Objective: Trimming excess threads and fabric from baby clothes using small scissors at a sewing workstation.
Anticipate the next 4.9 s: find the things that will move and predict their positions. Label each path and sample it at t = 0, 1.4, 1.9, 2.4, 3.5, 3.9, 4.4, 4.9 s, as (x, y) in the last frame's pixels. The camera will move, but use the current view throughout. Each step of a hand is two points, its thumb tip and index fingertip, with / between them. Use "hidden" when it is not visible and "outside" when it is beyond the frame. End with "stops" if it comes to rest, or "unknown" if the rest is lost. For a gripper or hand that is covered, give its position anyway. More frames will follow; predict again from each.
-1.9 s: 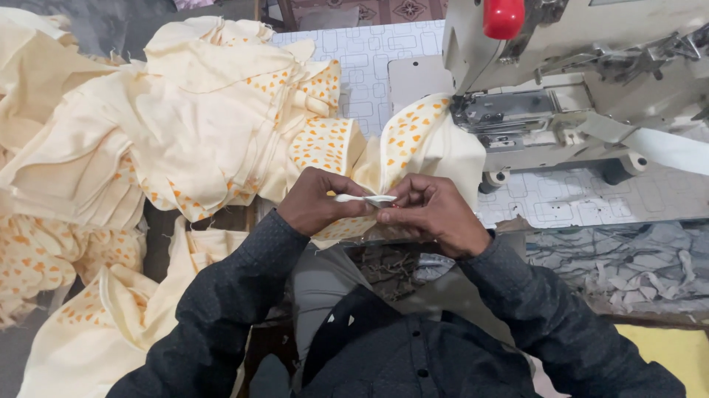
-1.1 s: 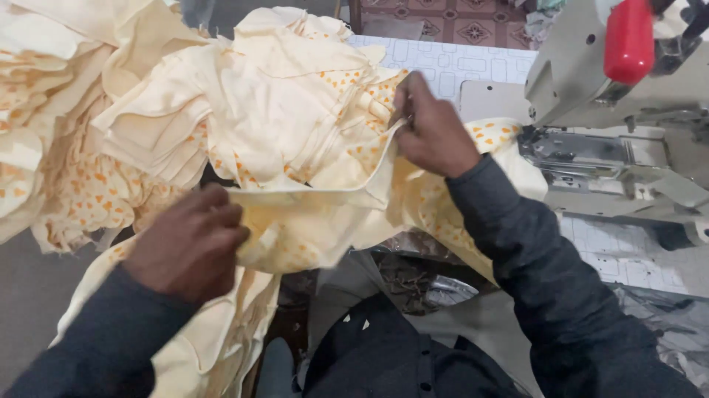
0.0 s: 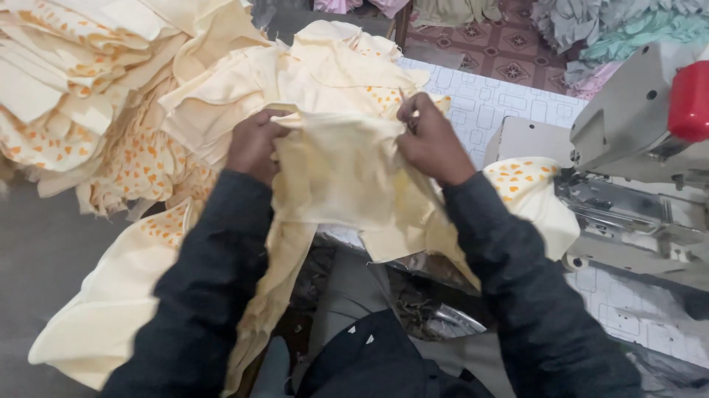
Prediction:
red-handled thread snips: hidden hidden (595, 303) (592, 313) (567, 279) (579, 291) (582, 291) (591, 287)
cream baby garment with orange hearts: (338, 177) (238, 257) (238, 257) (238, 257) hidden hidden hidden hidden
cream baby garment with orange hearts: (530, 205) (530, 205) (496, 226) (493, 232) (481, 256) (498, 259) (500, 242) (499, 213)
left hand: (288, 131)/(291, 114) (393, 306)/(412, 301) (439, 276)/(459, 257) (463, 280)/(460, 275) (358, 288)/(384, 297) (389, 305)/(407, 307) (397, 270)/(430, 272) (404, 224)/(455, 232)
right hand: (409, 138)/(403, 115) (448, 374)/(434, 374) (574, 283)/(586, 277) (572, 293)/(574, 289) (532, 264)/(550, 261) (545, 280)/(557, 262) (549, 278)/(554, 259) (555, 272)/(563, 253)

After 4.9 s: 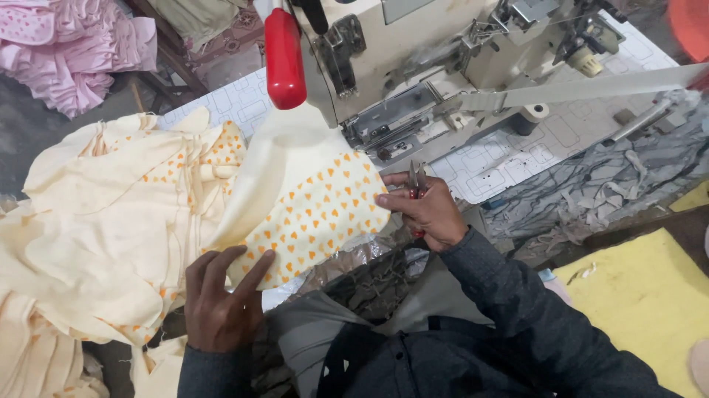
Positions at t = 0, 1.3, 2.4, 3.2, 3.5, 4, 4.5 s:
red-handled thread snips: (418, 190) (415, 165) (430, 175) (415, 202) (394, 206) (388, 240) (437, 175)
cream baby garment with orange hearts: (305, 199) (323, 190) (313, 182) (313, 214) (326, 201) (324, 218) (357, 209)
left hand: (231, 283)/(270, 255) (384, 265)/(396, 248) (335, 249)/(307, 246) (362, 296)/(373, 270) (360, 204)/(365, 186) (351, 187)/(359, 164) (351, 187)/(344, 171)
right hand: (385, 203)/(383, 180) (378, 168)/(402, 170) (400, 169)/(409, 171) (394, 206)/(380, 198) (360, 219)/(370, 202) (357, 243)/(351, 238) (402, 188)/(403, 179)

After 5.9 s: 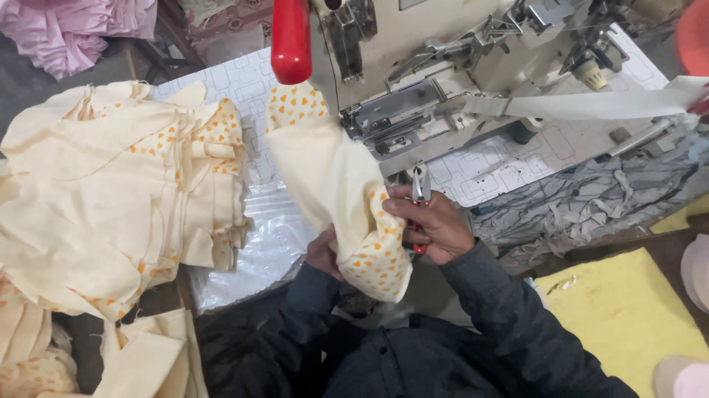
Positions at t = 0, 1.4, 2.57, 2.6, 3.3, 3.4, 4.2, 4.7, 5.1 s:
red-handled thread snips: (421, 197) (374, 211) (415, 185) (415, 185) (357, 235) (359, 246) (326, 250) (380, 222) (412, 190)
cream baby garment with orange hearts: (338, 190) (311, 163) (330, 165) (331, 163) (274, 135) (288, 103) stops
cream baby garment with orange hearts: hidden hidden (108, 215) (108, 215) (108, 215) (104, 217) (105, 213) (295, 266) (320, 199)
left hand: (335, 217)/(368, 215) (351, 185)/(360, 161) (350, 194)/(347, 170) (349, 193)/(346, 169) (268, 136)/(259, 111) (216, 178)/(219, 152) (234, 235)/(243, 233) (278, 188)/(280, 177) (328, 130)/(315, 112)
right hand: (386, 205)/(385, 198) (333, 212)/(353, 225) (375, 178)/(380, 179) (374, 179)/(380, 180) (332, 243)/(322, 246) (338, 255)/(328, 255) (273, 275)/(271, 208) (347, 240)/(351, 235) (376, 192)/(378, 197)

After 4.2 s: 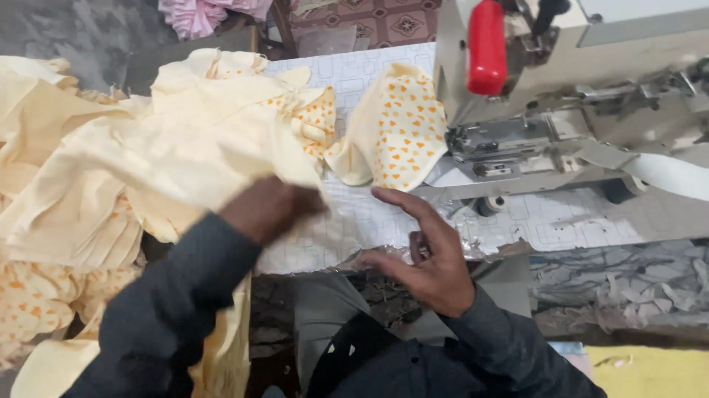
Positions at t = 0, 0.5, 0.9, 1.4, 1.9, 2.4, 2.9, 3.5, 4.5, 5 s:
red-handled thread snips: (422, 248) (463, 237) (504, 216) (509, 210) (497, 198) (428, 253) (438, 241) (493, 209) (493, 219) (477, 232)
cream baby garment with orange hearts: (393, 127) (393, 127) (393, 127) (393, 127) (393, 127) (393, 127) (393, 127) (393, 127) (393, 127) (361, 63)
cream baby garment with orange hearts: (216, 160) (371, 255) (408, 199) (398, 198) (405, 184) (394, 189) (397, 188) (404, 193) (401, 198) (408, 183)
left hand: (319, 211)/(325, 211) (384, 178)/(385, 169) (432, 136)/(427, 117) (450, 168)/(448, 150) (426, 116)/(432, 105) (442, 183)/(465, 161) (442, 201)/(467, 165) (433, 203)/(447, 153) (329, 154)/(310, 136) (345, 48)/(338, 63)
right hand: (363, 256)/(381, 195) (426, 245)/(430, 241) (467, 207)/(465, 213) (478, 200)/(474, 205) (462, 186)/(462, 189) (413, 222)/(415, 231) (405, 225)/(407, 235) (462, 197)/(465, 197) (459, 220)/(461, 217) (443, 233)/(466, 254)

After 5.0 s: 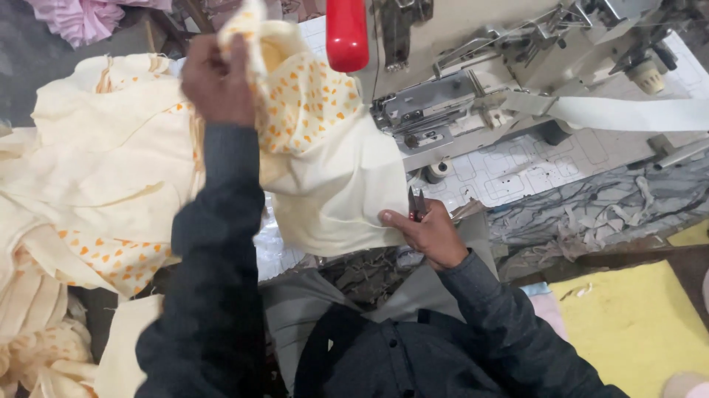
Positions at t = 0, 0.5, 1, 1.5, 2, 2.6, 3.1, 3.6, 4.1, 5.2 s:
red-handled thread snips: (417, 207) (472, 196) (409, 230) (335, 271) (322, 252) (315, 243) (313, 240) (306, 233) (318, 243) (237, 177)
cream baby garment with orange hearts: (257, 50) (234, 172) (235, 178) (237, 191) (234, 196) (231, 195) (228, 196) (228, 203) (228, 202) (237, 214)
left hand: (234, 36)/(233, 54) (290, 274)/(282, 271) (288, 239)/(283, 233) (295, 243)/(291, 235) (293, 242)/(290, 234) (299, 249)/(293, 240) (287, 247)/(285, 238) (279, 254)/(268, 242) (274, 249)/(264, 235) (269, 254)/(283, 271)
right hand: (384, 214)/(411, 230) (449, 198)/(461, 178) (323, 240)/(300, 228) (316, 261)/(309, 236) (316, 240)/(310, 247) (312, 234)/(305, 241) (312, 238)/(305, 241) (309, 231)/(297, 238) (311, 259)/(306, 229) (261, 196)/(248, 171)

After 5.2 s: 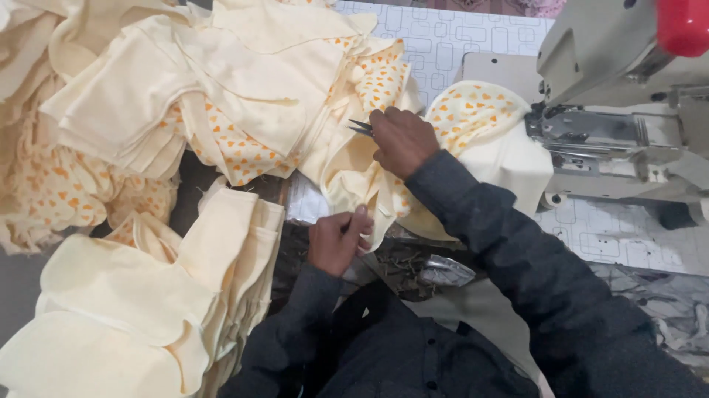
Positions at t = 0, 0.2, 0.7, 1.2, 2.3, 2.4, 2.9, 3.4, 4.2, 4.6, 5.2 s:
red-handled thread snips: (364, 128) (349, 109) (413, 65) outside (579, 277) (587, 260) (619, 235) (557, 204) (546, 220) (548, 218) (561, 213)
cream baby garment with orange hearts: (360, 160) (355, 158) (332, 188) outside (168, 274) (168, 274) (168, 274) (168, 274) hidden hidden hidden
cream baby garment with orange hearts: (487, 149) (487, 149) (487, 149) (487, 149) (483, 152) (480, 146) (490, 159) (490, 202) (485, 182) (493, 168) (488, 143)
left hand: (370, 209)/(370, 230) (357, 166)/(341, 200) (288, 231)/(287, 229) outside (414, 215)/(444, 189) (414, 214)/(443, 187) (421, 238)/(424, 226) (365, 299)/(401, 280) (345, 254)/(370, 250) (352, 220)/(386, 223) (376, 183)/(403, 191)
right hand: (376, 155)/(378, 127) (365, 127)/(362, 104) (387, 66)/(362, 71) outside (552, 260)/(534, 257) (558, 246)/(540, 242) (593, 212)/(574, 208) (531, 195)/(529, 189) (509, 218)/(512, 189) (513, 215)/(515, 188) (529, 200)/(530, 183)

